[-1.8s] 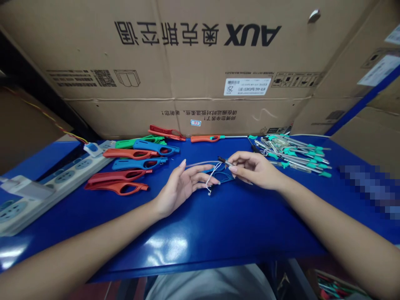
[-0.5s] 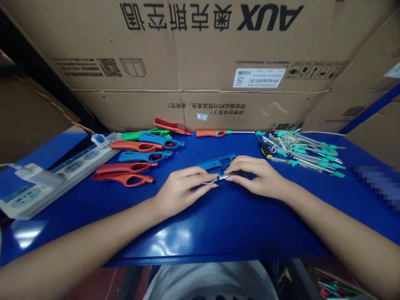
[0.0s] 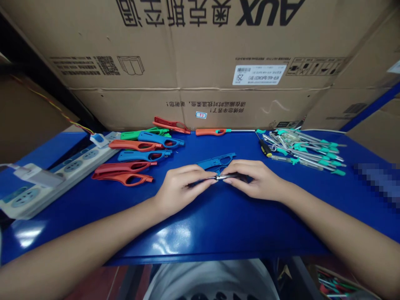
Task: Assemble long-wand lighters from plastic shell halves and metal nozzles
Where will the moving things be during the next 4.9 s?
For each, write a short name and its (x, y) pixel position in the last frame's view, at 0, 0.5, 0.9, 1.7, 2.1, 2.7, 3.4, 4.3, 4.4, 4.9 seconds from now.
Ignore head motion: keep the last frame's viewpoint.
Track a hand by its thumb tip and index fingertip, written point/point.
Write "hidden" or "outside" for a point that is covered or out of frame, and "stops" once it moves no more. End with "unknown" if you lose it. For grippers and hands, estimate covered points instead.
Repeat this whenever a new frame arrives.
metal nozzle with teal tip and wires: (234, 176) (235, 176) (234, 175) (235, 168) (248, 171) (256, 159) (251, 167) (253, 177) (253, 179) (252, 175)
blue plastic shell half: (210, 178) (210, 178) (210, 178) (210, 178) (212, 176) (215, 178) (218, 181) stops
left hand: (213, 182)/(218, 177) (215, 180)/(218, 178) (217, 181)/(218, 179) (210, 182)/(212, 162) (211, 175)/(213, 172) (206, 184)/(215, 175) stops
right hand: (227, 182)/(221, 178) (228, 180)/(221, 177) (232, 178)/(223, 176) (238, 168)/(222, 164) (238, 175)/(232, 174) (245, 164)/(240, 161) (238, 171)/(233, 169) (240, 181)/(234, 179) (241, 183)/(234, 182) (239, 179)/(236, 179)

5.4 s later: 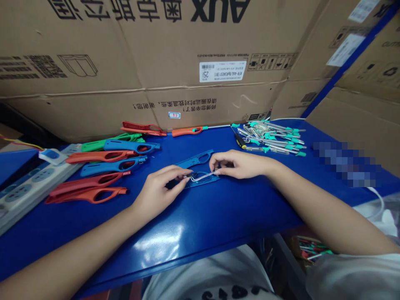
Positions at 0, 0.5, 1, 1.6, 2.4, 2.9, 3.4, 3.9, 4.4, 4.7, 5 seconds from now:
metal nozzle with teal tip and wires: (229, 169) (229, 171) (229, 172) (231, 173) (231, 175) (231, 175) (230, 177) (232, 176) (230, 177) stops
left hand: (188, 179)/(194, 174) (188, 179)/(194, 175) (188, 180)/(194, 176) (190, 182)/(195, 177) (190, 182)/(196, 179) (188, 192)/(193, 180) (195, 193)/(200, 177) (197, 194)/(202, 184) (192, 195)/(199, 185) (191, 195)/(200, 188) (191, 194)/(201, 190)
right hand: (216, 174)/(213, 174) (219, 177)/(215, 178) (218, 180)/(219, 177) (218, 181)/(223, 178) (219, 182)/(225, 179) (218, 181)/(225, 179) (211, 180)/(209, 181) (208, 179)/(208, 184) (216, 183)/(218, 183) (214, 183)/(216, 185) (214, 182)/(211, 185)

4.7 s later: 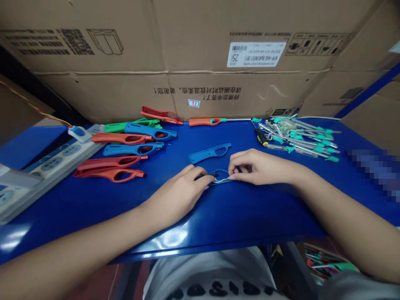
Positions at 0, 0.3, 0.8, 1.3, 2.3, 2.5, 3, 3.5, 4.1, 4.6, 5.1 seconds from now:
right hand: (232, 178)/(233, 180) (231, 177)/(227, 179) (223, 181)/(219, 180) (222, 181)/(220, 181) (225, 180)/(226, 175) (225, 181)/(227, 178) (221, 180)/(225, 177) (223, 178)/(223, 181) (229, 184)/(225, 184) (279, 129)/(276, 130) (283, 142)/(283, 141)

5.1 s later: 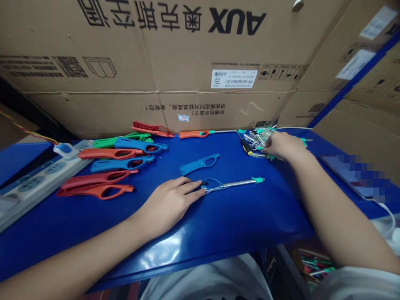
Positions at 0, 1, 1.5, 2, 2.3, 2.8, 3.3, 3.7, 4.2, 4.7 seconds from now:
small teal plastic trigger: hidden hidden hidden hidden hidden hidden hidden hidden (254, 143) (210, 182)
left hand: (193, 196)/(206, 191) (187, 202)/(207, 192) (192, 197)/(207, 189) (192, 197)/(207, 190) (192, 197)/(207, 190) (192, 196)/(206, 190) (192, 197)/(206, 189) (192, 197)/(206, 190) (196, 196)/(207, 190) (199, 194)/(203, 184)
right hand: (266, 151)/(266, 150) (267, 149)/(265, 148) (266, 150)/(260, 147) (267, 150)/(262, 148) (266, 150)/(268, 149) (266, 151)/(264, 150) (268, 149)/(261, 146) (276, 157)/(270, 155) (255, 146)/(257, 146) (216, 184)/(216, 186)

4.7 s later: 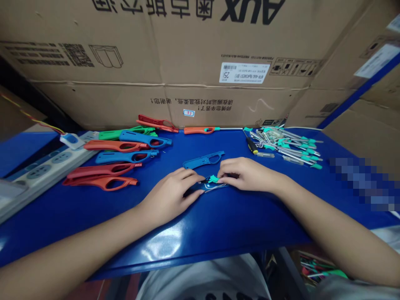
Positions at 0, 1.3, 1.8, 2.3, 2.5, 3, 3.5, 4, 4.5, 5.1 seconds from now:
metal nozzle with teal tip and wires: (241, 179) (232, 173) (234, 174) (239, 179) (239, 179) (236, 179) (232, 180) (238, 177) stops
small teal plastic trigger: (213, 179) (206, 184) (206, 184) (208, 185) (208, 186) (207, 182) stops
left hand: (202, 191)/(206, 181) (201, 195)/(207, 180) (201, 195)/(206, 182) (194, 193)/(205, 183) (195, 192)/(206, 183) (199, 190)/(206, 181) (199, 190)/(202, 183) (196, 191)/(200, 182) (191, 190)/(199, 181) (195, 189)/(202, 178)
right hand: (219, 181)/(220, 183) (219, 184)/(216, 187) (215, 185)/(215, 187) (230, 182)/(229, 182) (229, 181)/(231, 186) (221, 188)/(218, 185) (219, 189)/(222, 187) (231, 154)/(229, 153) (270, 137)/(269, 136) (257, 163)/(261, 160)

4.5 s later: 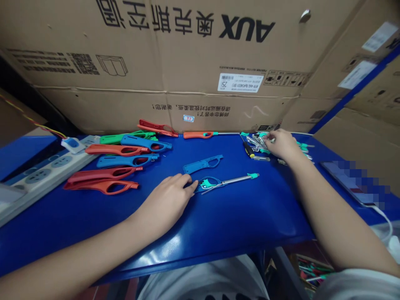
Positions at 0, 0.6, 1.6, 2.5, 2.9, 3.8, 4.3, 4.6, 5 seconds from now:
small clear fuel tank: (261, 158) (260, 160) (188, 173) (197, 181) stops
left hand: (192, 192)/(199, 184) (195, 192)/(202, 181) (196, 173)/(194, 178) (202, 181)/(208, 179) (203, 183)/(210, 181) (206, 184)/(211, 183) (206, 183)/(208, 187) (207, 185)/(208, 192) (207, 185)/(209, 179)
right hand: (266, 141)/(264, 141) (255, 166)/(258, 163) (207, 185)/(210, 185) (212, 177)/(210, 179) (211, 178)/(211, 181) (208, 184)/(215, 184) (209, 175)/(215, 177) (209, 184)/(214, 181) (209, 174)/(215, 180)

